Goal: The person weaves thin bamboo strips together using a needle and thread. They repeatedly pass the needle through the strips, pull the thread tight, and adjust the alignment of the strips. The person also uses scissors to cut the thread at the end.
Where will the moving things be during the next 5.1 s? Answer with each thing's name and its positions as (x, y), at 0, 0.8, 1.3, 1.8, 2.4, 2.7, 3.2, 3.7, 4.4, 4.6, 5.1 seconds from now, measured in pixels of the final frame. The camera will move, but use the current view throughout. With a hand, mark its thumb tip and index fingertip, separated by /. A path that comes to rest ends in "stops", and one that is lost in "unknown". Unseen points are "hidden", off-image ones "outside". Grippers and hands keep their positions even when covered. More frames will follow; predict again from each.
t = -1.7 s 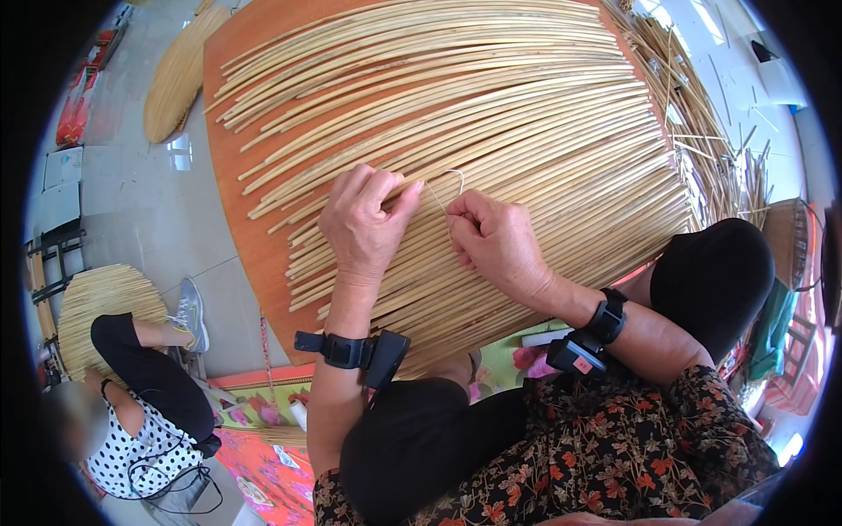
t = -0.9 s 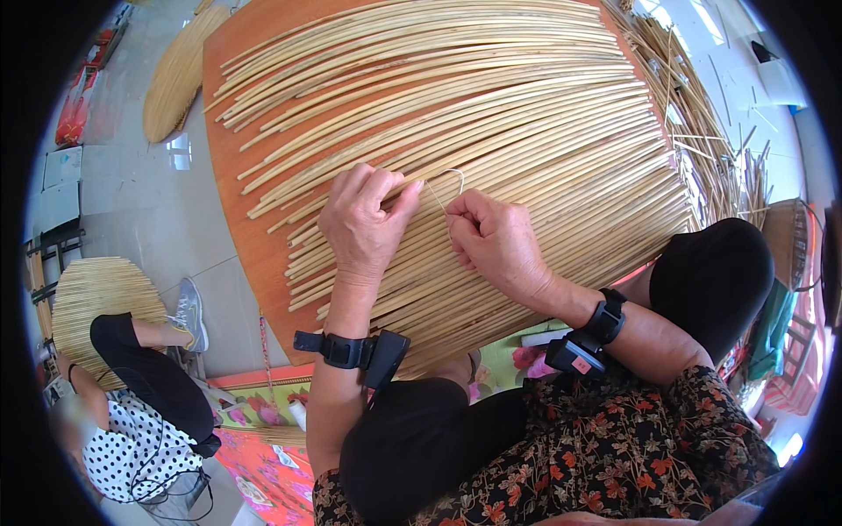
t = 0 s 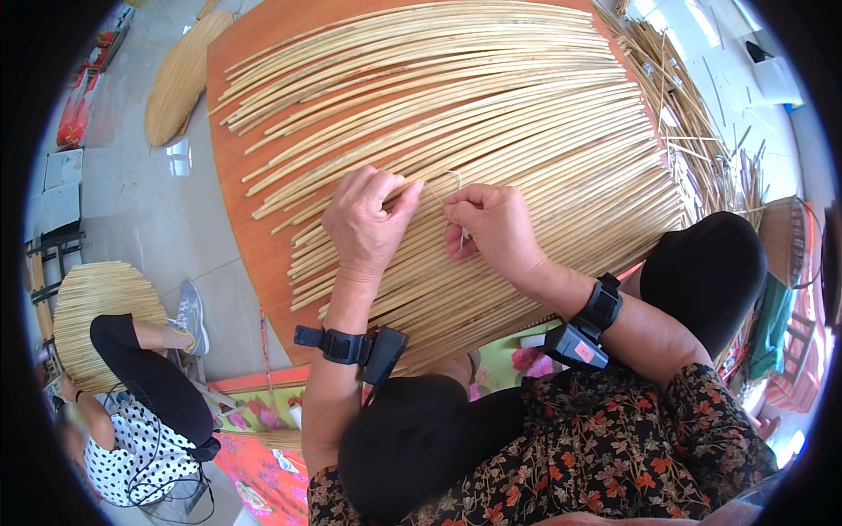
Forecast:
white thread: (458, 180) (461, 178) (458, 172) (466, 222) (463, 216) (460, 215) (453, 212) (453, 217) (444, 212) (443, 210) (444, 205)
left hand: (415, 187)/(400, 191) (418, 182)/(402, 189) (416, 180)/(399, 187) (417, 179)/(402, 178) (417, 180)/(403, 183) (415, 180)/(403, 182) (420, 179)/(405, 179) stops
right hand: (449, 206)/(442, 216) (448, 199)/(446, 207) (442, 195)/(441, 202) (443, 194)/(443, 201) (443, 191)/(441, 199) (442, 190)/(440, 198) (437, 187)/(436, 195) (437, 191)/(437, 200) (436, 187)/(433, 201) (435, 184)/(432, 198) (429, 178)/(425, 187)

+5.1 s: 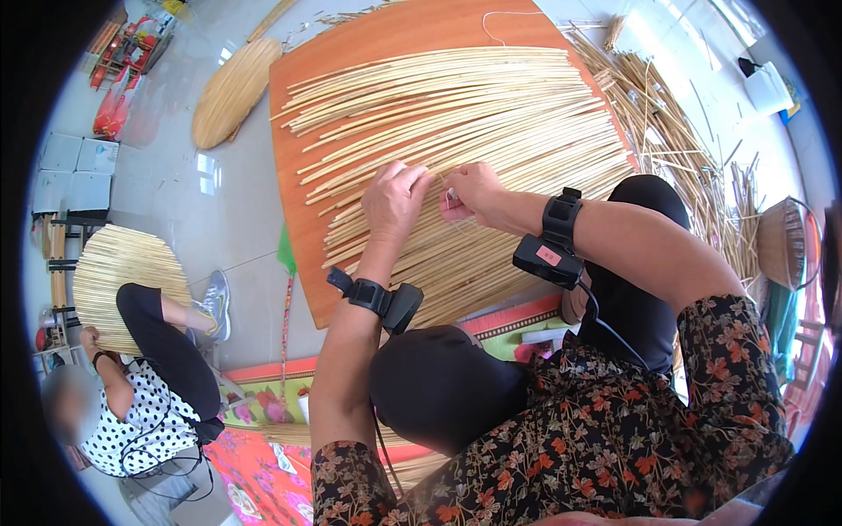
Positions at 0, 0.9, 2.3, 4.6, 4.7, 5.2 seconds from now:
white thread: (453, 201) (450, 213) (447, 213) (482, 204) stops
right hand: (441, 180)/(438, 187) (437, 144)/(442, 172) (437, 153)/(436, 170) (420, 158)/(427, 154) stops

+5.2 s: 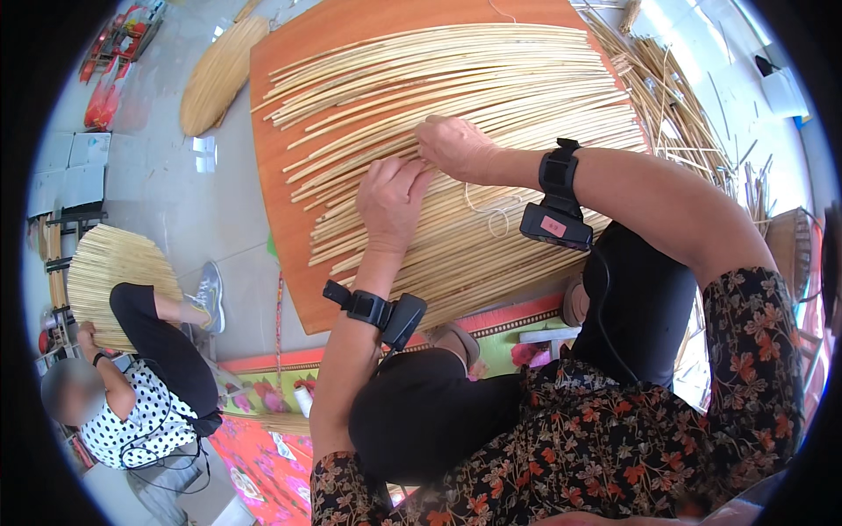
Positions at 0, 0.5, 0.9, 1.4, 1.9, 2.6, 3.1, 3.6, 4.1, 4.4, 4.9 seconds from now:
thin metal sewing needle: hidden hidden hidden hidden hidden hidden hidden hidden (559, 32) (512, 74) (442, 126)
white thread: (488, 212) (488, 212) (488, 212) (488, 212) (488, 212) (488, 212) (488, 212) (490, 214) (513, 161) (499, 186) (430, 217)
left hand: (431, 173)/(421, 165) (427, 170)/(418, 164) (432, 171)/(421, 168) (426, 170)/(418, 164) (427, 182)/(417, 178) (415, 172)/(409, 166) (454, 207)/(451, 197) (499, 193)/(496, 186) (501, 145)/(495, 145) (445, 155)/(449, 158) (407, 187)/(402, 184)
right hand: (423, 150)/(425, 144) (421, 157)/(429, 149) (415, 132)/(428, 132) (419, 158)/(426, 153) (423, 87)/(426, 103) (473, 103)/(485, 110) (524, 85)/(527, 108) (586, 57)/(576, 70) (557, 44)/(543, 66) (509, 78)/(504, 101) (431, 142)/(450, 165)

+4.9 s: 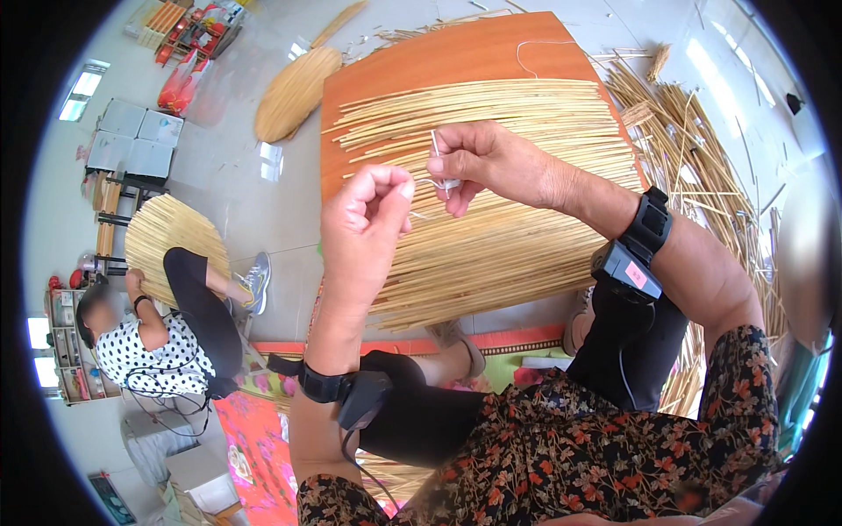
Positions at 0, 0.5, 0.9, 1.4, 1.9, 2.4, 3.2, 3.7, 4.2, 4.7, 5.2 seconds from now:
thin metal sewing needle: (437, 151) (460, 123) (421, 174) (420, 169) hidden hidden hidden (415, 184) (447, 184) (451, 182) (459, 196)
white thread: (421, 204) (407, 181) (437, 192) (459, 212) (429, 192) (469, 184) (477, 205) (461, 169) (442, 171) (449, 171) (452, 158)
left hand: (411, 185)/(409, 185) (385, 181)/(383, 177) (427, 198)/(425, 184) (414, 187)/(409, 180) (395, 192)/(393, 191) (481, 255)/(486, 251) (435, 246)/(435, 241) (418, 205)/(423, 201) (450, 197)/(457, 197) (460, 194)/(466, 184) (448, 180)/(444, 164)
right hand: (428, 160)/(442, 177) (451, 135)/(454, 149) (441, 175)/(444, 180) (450, 150)/(437, 148) (456, 188)/(459, 200) (471, 169)/(464, 179) (545, 259)/(522, 248) (486, 158)/(489, 169) (458, 164)/(454, 175) (459, 163)/(454, 172) (458, 165)/(457, 179)

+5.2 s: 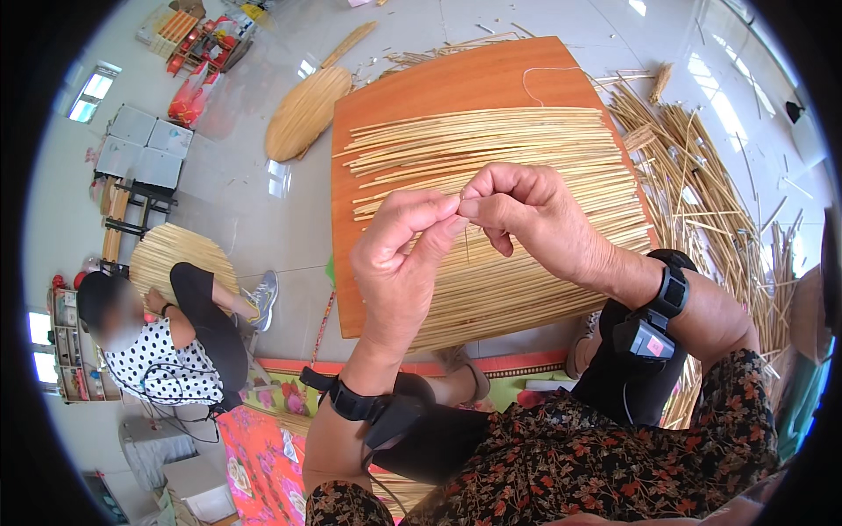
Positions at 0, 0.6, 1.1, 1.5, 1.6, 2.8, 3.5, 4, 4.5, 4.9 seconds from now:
thin metal sewing needle: (466, 234) (474, 224) (452, 197) (447, 197) (447, 197) (453, 199) stops
white thread: (460, 200) (468, 180) (463, 170) (458, 196) (458, 195) (460, 204) (457, 198) (456, 196) (455, 190) (458, 183)
left hand: (456, 220)/(453, 206) (421, 200)/(435, 201) (457, 214)/(460, 213) (451, 215)/(454, 213) (451, 214)/(454, 211) stops
right hand: (465, 206)/(464, 218) (472, 185)/(469, 200) (477, 178)/(477, 188) (475, 198)/(481, 206) (475, 201)/(482, 207) (472, 208)/(482, 210) (469, 200)/(478, 204) (470, 196)/(477, 203) (466, 191)/(476, 198) (467, 185)/(472, 194)

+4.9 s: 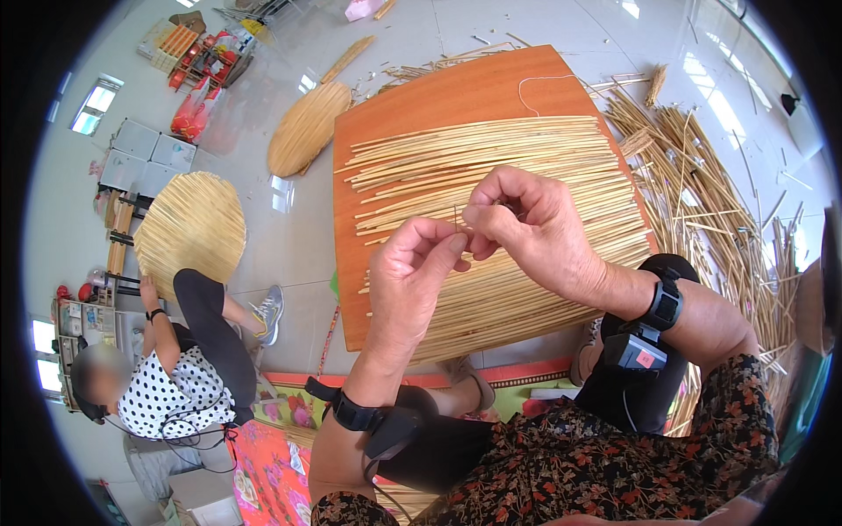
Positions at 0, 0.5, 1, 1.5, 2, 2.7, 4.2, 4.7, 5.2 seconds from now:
thin metal sewing needle: (455, 218) (457, 217) (454, 219) (454, 219) (454, 222) (466, 261) (464, 284) stops
white thread: (460, 210) (468, 212) (460, 211) (462, 207) (459, 215) (453, 225) (454, 246) (446, 243) (444, 237)
left hand: (460, 236)/(459, 236) (457, 234)/(458, 233) (457, 233)/(459, 233) (458, 237)/(460, 234) (459, 237)/(464, 238) (446, 237)/(447, 221) (439, 247)/(449, 239) (423, 238)/(440, 231) (415, 229)/(427, 222)
right hand: (469, 213)/(475, 220) (462, 226)/(470, 219) (464, 217)/(469, 220) (472, 204)/(468, 215) (465, 222)/(468, 222) (460, 235)/(465, 239) (461, 259)/(457, 259) stops

